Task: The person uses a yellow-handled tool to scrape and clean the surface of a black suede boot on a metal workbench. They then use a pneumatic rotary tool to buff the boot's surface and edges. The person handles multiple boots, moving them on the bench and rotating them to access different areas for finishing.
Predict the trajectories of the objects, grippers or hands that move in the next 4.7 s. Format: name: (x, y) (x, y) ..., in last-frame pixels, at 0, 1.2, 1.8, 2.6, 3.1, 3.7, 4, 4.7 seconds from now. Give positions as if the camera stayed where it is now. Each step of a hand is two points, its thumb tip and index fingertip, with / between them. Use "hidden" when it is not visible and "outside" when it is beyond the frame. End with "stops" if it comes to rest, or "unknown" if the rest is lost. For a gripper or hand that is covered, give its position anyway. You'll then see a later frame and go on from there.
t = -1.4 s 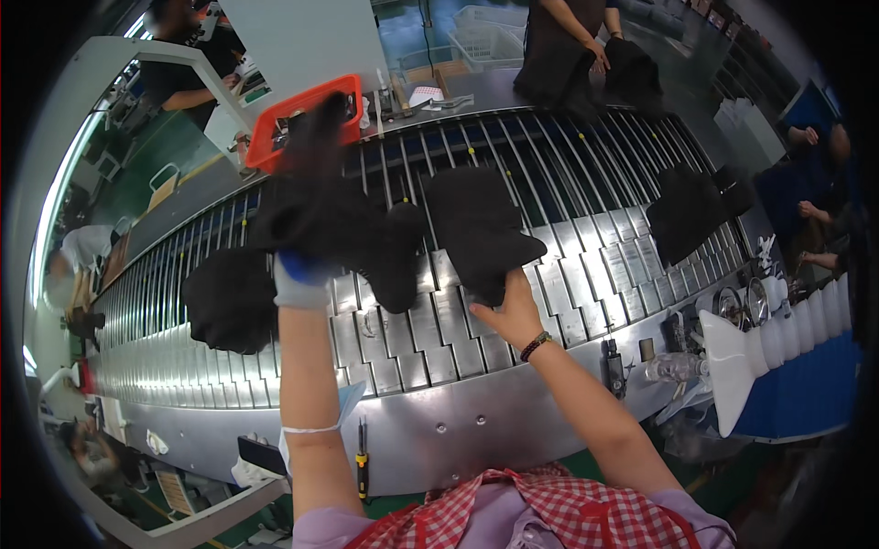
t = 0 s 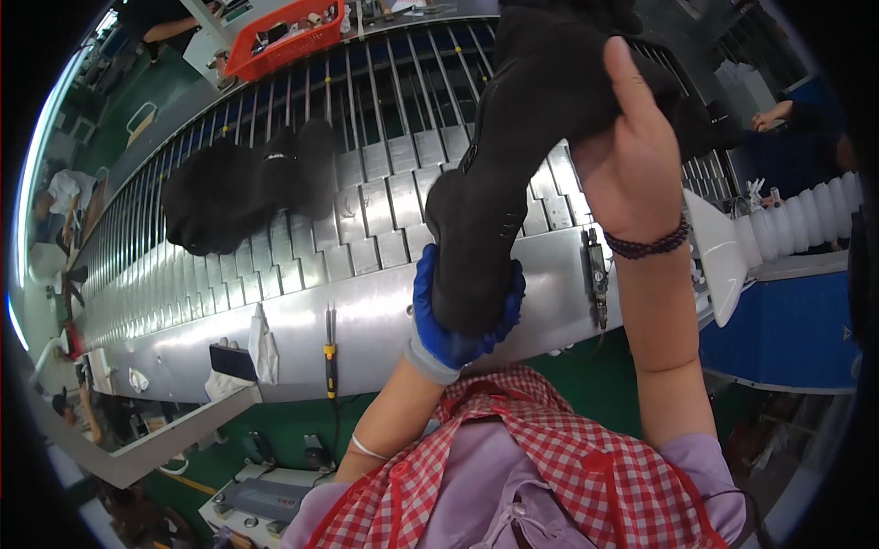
black suede boot: (505, 158) (523, 337) (521, 343) (528, 367) (505, 374) (484, 355) (482, 374) (497, 354)
left hand: (426, 248)/(496, 242) (458, 350)/(501, 341) (464, 358)/(500, 348) (472, 389)/(487, 346) (440, 345)/(460, 315) (401, 330)/(435, 302) (403, 323)/(434, 293) (396, 293)/(391, 295)
right hand: (626, 52)/(563, 32) (489, 382)/(535, 328) (513, 396)/(530, 349) (547, 429)/(567, 383) (512, 382)/(544, 344) (516, 430)/(515, 401) (553, 420)/(540, 397) (480, 363)/(479, 321)

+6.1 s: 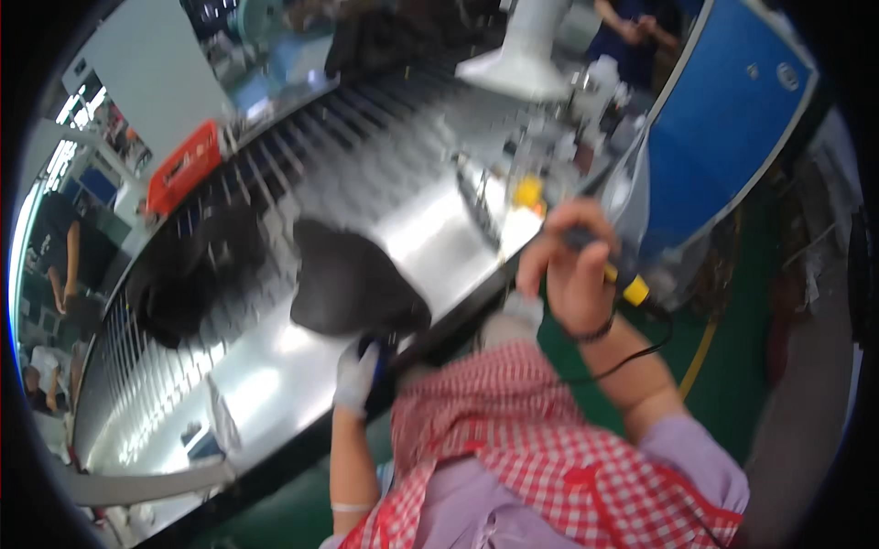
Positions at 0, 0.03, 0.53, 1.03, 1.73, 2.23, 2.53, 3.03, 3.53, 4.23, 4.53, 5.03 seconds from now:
black suede boot: (354, 285) (356, 286) (345, 265) (371, 332) (383, 339) (383, 344) (384, 344) (380, 343) (378, 346) hidden hidden hidden
yellow and black soldering iron: (584, 247) (585, 242) (584, 282) (549, 290) (474, 296) (467, 296) (473, 312) (467, 303) (467, 319) (469, 328) (456, 324) (479, 360)
left hand: (377, 340)/(379, 336) (364, 336)/(364, 330) (355, 233)/(354, 242) (335, 340)/(363, 349) (326, 373)/(362, 393) (326, 382)/(361, 396) (325, 383)/(358, 398) (319, 376)/(356, 396) (313, 376)/(351, 397) unknown
right hand: (590, 260)/(545, 218) (622, 250)/(559, 220) (609, 286)/(591, 266) (546, 277)/(549, 267) (451, 273)/(450, 260) (444, 271)/(445, 260) (448, 288)/(447, 276) (445, 281)/(444, 269) (442, 298)/(440, 284) (446, 305)/(442, 288) (433, 303)/(431, 286) (455, 338)/(450, 323)

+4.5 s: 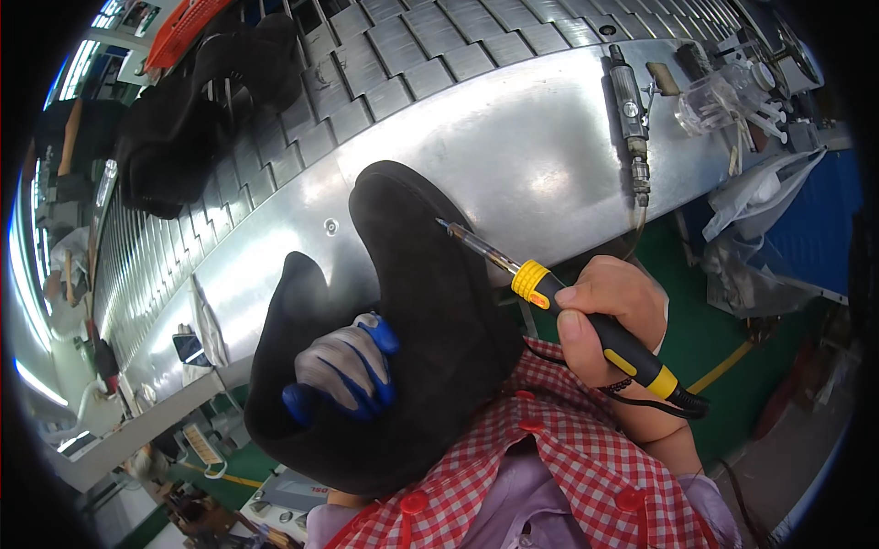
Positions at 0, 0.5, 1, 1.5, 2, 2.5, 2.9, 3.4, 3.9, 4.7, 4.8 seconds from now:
black suede boot: hidden hidden hidden hidden hidden (381, 377) (386, 422) (386, 413) (478, 403) (467, 409) (442, 418)
yellow and black soldering iron: (556, 299) (564, 363) (551, 313) (569, 357) (546, 247) (463, 194) (555, 209) (685, 211) (766, 259) (773, 319) (771, 339)
right hand: (554, 317)/(567, 298) (564, 383)/(570, 371) (554, 334)/(564, 320) (574, 374)/(584, 358) (509, 309)/(523, 290) (399, 272)/(442, 207) (430, 320)/(518, 239) (478, 328)/(634, 240) (633, 377)/(749, 290) (649, 375)/(749, 320) (643, 367)/(750, 322)

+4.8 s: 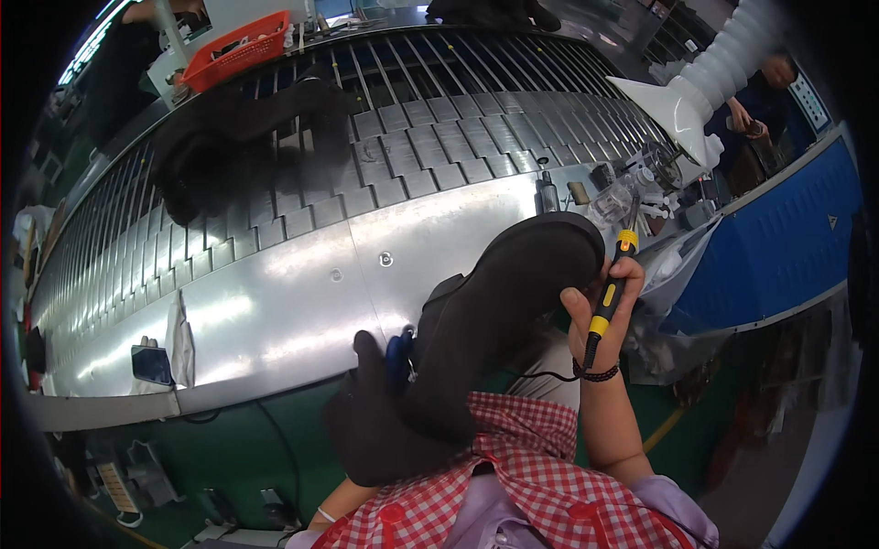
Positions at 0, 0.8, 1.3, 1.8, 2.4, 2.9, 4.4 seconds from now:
black suede boot: (453, 354) (300, 334) (294, 320) (294, 317) (299, 317) stops
yellow and black soldering iron: (619, 268) (566, 306) (519, 339) (504, 332) (539, 359) (525, 339) (528, 335)
left hand: (408, 386)/(373, 345) (270, 319)/(234, 295) (257, 304)/(237, 282) (216, 314)/(226, 293) (206, 317)/(221, 311) (209, 334)/(222, 310) (272, 316)/(238, 289)
right hand: (561, 294)/(608, 268) (597, 379)/(574, 322) (545, 362)/(529, 336) (516, 349)/(506, 327) (552, 374)/(547, 358) (537, 358)/(542, 329) (538, 351)/(542, 327)

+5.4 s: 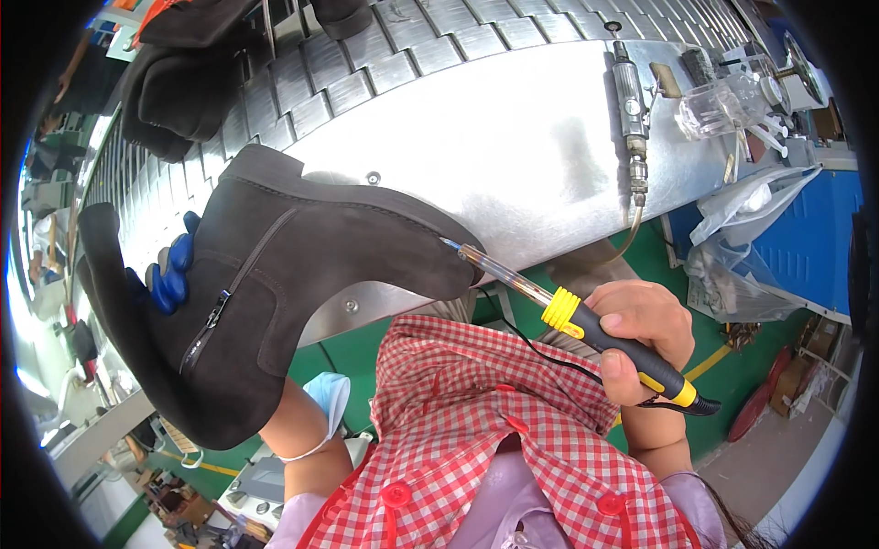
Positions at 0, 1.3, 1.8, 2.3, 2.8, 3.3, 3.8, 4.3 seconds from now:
black suede boot: (261, 281) (235, 222) (267, 219) (266, 243) (331, 291) (338, 287) (313, 277) (306, 276)
yellow and black soldering iron: (584, 324) (569, 198) (472, 161) (522, 177) (567, 209) (505, 165) (487, 120) (476, 120)
left hand: (155, 296)/(160, 288) (152, 281)/(148, 286) (186, 228)/(168, 203) (186, 257)/(194, 218) (251, 368)/(263, 318) (246, 375)/(253, 324) (228, 359)/(245, 312) (223, 357)/(243, 307)
right hand: (592, 352)/(608, 320) (524, 252)/(540, 230) (442, 209)/(458, 179) (476, 223)/(509, 205) (503, 247)/(542, 238) (443, 232)/(480, 177) (422, 193)/(464, 133) (407, 198)/(451, 138)

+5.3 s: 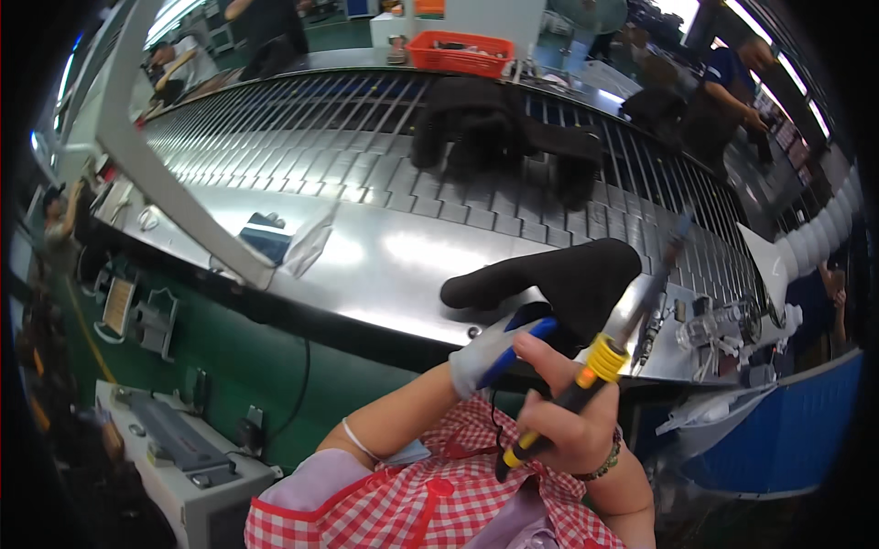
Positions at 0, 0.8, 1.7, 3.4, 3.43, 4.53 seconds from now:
black suede boot: (570, 281) (548, 288) (548, 278) (557, 315) (551, 308) (507, 300)
yellow and black soldering iron: (588, 382) (323, 274) (313, 276) (323, 278) stops
silver pneumatic rotary tool: (654, 323) (654, 323) (654, 323) (637, 299) (638, 298) (652, 424)
left hand: (530, 345)/(546, 328) (294, 313)/(295, 305) (292, 315)/(269, 295) (574, 368)/(567, 336) (564, 360)/(558, 329) (489, 238)/(506, 242)
right hand: (524, 402)/(518, 393) (370, 365)/(344, 336) (581, 299)/(557, 278) (631, 317)/(650, 317) (632, 319)/(649, 317) (671, 445)/(636, 415)

